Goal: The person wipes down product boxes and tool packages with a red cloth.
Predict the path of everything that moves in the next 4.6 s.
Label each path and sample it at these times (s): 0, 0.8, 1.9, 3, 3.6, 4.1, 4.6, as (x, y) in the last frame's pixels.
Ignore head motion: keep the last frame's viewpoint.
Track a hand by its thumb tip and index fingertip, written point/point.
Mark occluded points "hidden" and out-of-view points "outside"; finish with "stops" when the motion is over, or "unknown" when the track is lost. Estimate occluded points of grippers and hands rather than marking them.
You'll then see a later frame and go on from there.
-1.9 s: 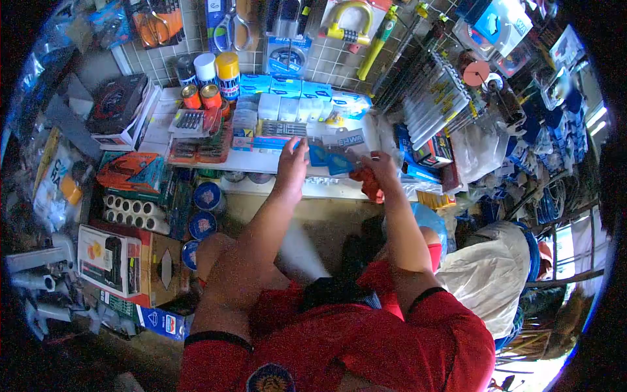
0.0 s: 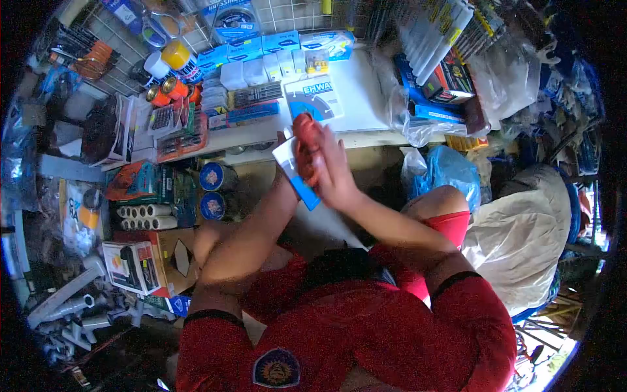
red cloth: (307, 149) (307, 127) (351, 135) outside outside (359, 165) (326, 157)
white and blue EHWA blade package: (296, 174) (333, 148) (295, 132) hidden hidden hidden hidden
left hand: (299, 139)/(311, 122) (280, 138)/(318, 125) (268, 133)/(282, 111) (367, 161)/(367, 154) (408, 209)/(416, 189) (369, 225)/(371, 217) (312, 125)/(304, 126)
right hand: (305, 170)/(313, 132) (311, 185)/(303, 148) (340, 146)/(360, 109) unknown

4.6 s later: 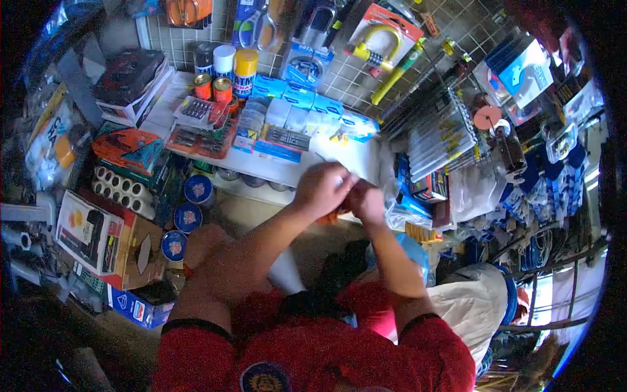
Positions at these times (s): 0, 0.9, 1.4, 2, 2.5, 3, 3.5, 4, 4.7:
red cloth: (333, 214) (333, 213) (363, 208) (307, 253) (354, 207) (372, 177) stops
white and blue EHWA blade package: (328, 159) (326, 205) (336, 204) (316, 209) (331, 218) (332, 183) (486, 122) (533, 91) (540, 77)
left hand: (351, 185)/(341, 184) (331, 185)/(361, 179) (347, 190)/(345, 181) (325, 216)/(332, 190) (327, 194)/(365, 209) (336, 184)/(326, 158) (352, 184)/(323, 141) (353, 213)/(357, 196) (355, 222)/(356, 207)
right hand: (342, 196)/(348, 178) (352, 204)/(357, 176) (399, 181)/(387, 167) (338, 221)/(348, 187) (379, 178)/(384, 169) (361, 207)/(357, 179) (502, 157)/(506, 145) (548, 122)/(545, 112) (542, 85)/(578, 113)

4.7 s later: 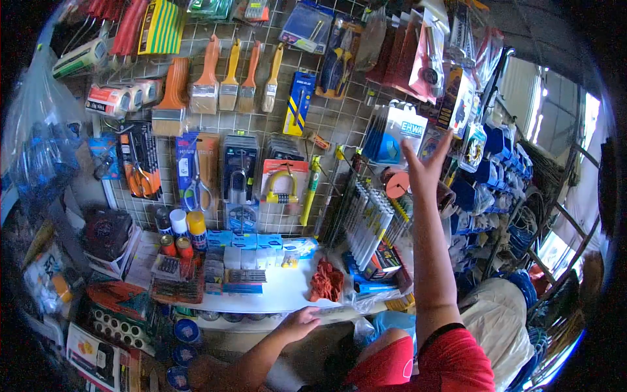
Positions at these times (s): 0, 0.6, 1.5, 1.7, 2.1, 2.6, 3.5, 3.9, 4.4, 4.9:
white and blue EHWA blade package: (403, 136) (377, 121) (368, 121) (361, 115) (369, 122) stops
left hand: (320, 322)/(318, 310) (325, 329)/(318, 312) (329, 331)/(325, 314) (329, 332)/(326, 314) (325, 333)/(322, 317) (324, 335)/(321, 320) (322, 337)/(320, 323) (319, 336)/(319, 324) (319, 340)/(319, 326) (323, 341)/(320, 330)
right hand: (405, 142)/(450, 130) (356, 119)/(404, 112) (386, 121)/(385, 124) (383, 123)/(373, 132) (384, 134)/(380, 139) (381, 138)/(371, 142) (413, 127)/(425, 129) (420, 125)/(419, 127) stops

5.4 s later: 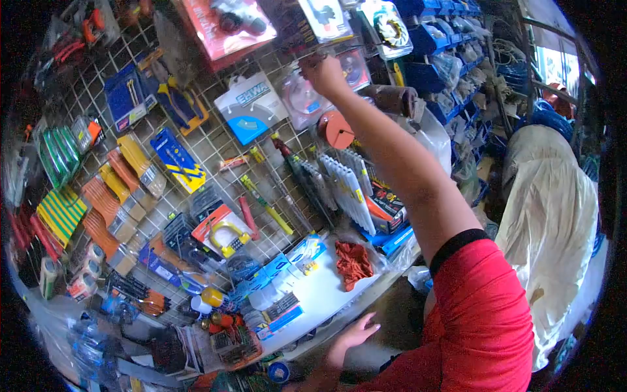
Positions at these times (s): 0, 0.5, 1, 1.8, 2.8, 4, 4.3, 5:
red cloth: (353, 264) (353, 264) (353, 264) (353, 264) (351, 259) (351, 313) (334, 325) (348, 287)
left hand: (379, 326)/(374, 314) (361, 332)/(357, 323) (365, 371)/(364, 363) (374, 338)/(371, 329) (347, 329)/(344, 321) (335, 337)/(333, 332) (334, 341)/(326, 327) (182, 248)/(171, 236)
right hand: (302, 66)/(307, 67) (413, 147)/(398, 138) unknown

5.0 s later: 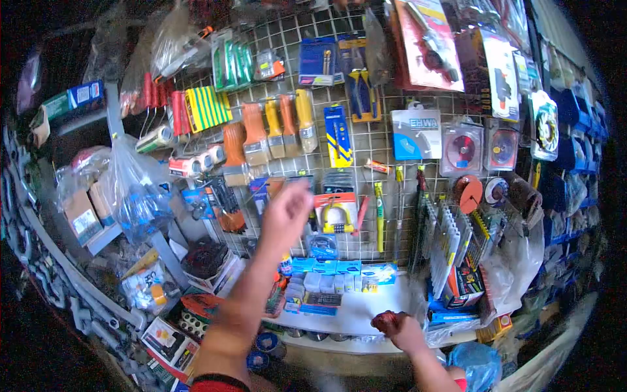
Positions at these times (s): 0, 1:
yellow-handled paintbrush: (275, 130) (255, 125)
left hand: (308, 201)/(304, 187) (279, 136)/(279, 133)
right hand: (386, 321)/(390, 323) (408, 303)/(390, 300)

